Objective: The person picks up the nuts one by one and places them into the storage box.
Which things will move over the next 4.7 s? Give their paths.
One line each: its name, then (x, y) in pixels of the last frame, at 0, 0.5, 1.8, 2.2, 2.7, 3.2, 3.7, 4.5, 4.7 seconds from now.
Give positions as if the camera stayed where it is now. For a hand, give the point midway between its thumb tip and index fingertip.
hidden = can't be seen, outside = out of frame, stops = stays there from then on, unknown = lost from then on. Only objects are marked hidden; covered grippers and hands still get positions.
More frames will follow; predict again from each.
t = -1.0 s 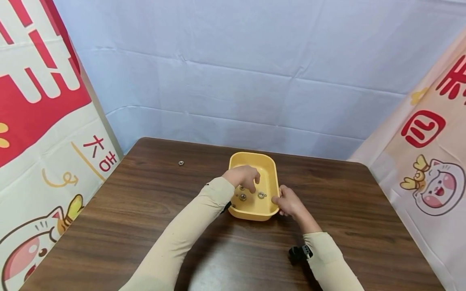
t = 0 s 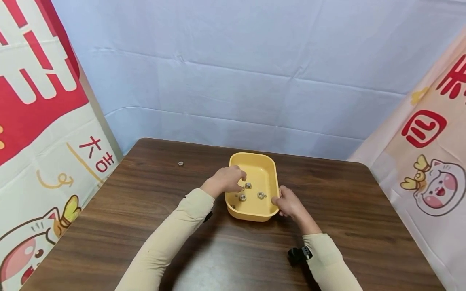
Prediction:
left hand: (249, 184) (240, 181) (214, 181) (209, 177) (200, 175) (194, 169) (187, 162) (188, 166) (187, 167)

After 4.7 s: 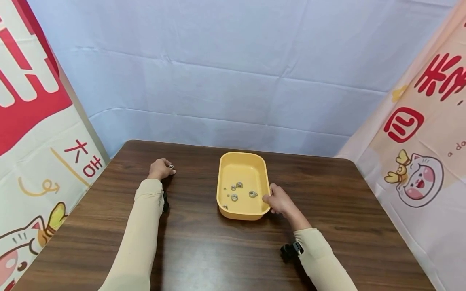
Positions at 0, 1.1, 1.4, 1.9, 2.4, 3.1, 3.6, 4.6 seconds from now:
small silver hex nut: (171, 167) (178, 164) (180, 165) (187, 169) (194, 170) (204, 175) (215, 176) hidden
left hand: (178, 168) (183, 165) (185, 166) (192, 171) (199, 172) (210, 176) (220, 179) (229, 179)

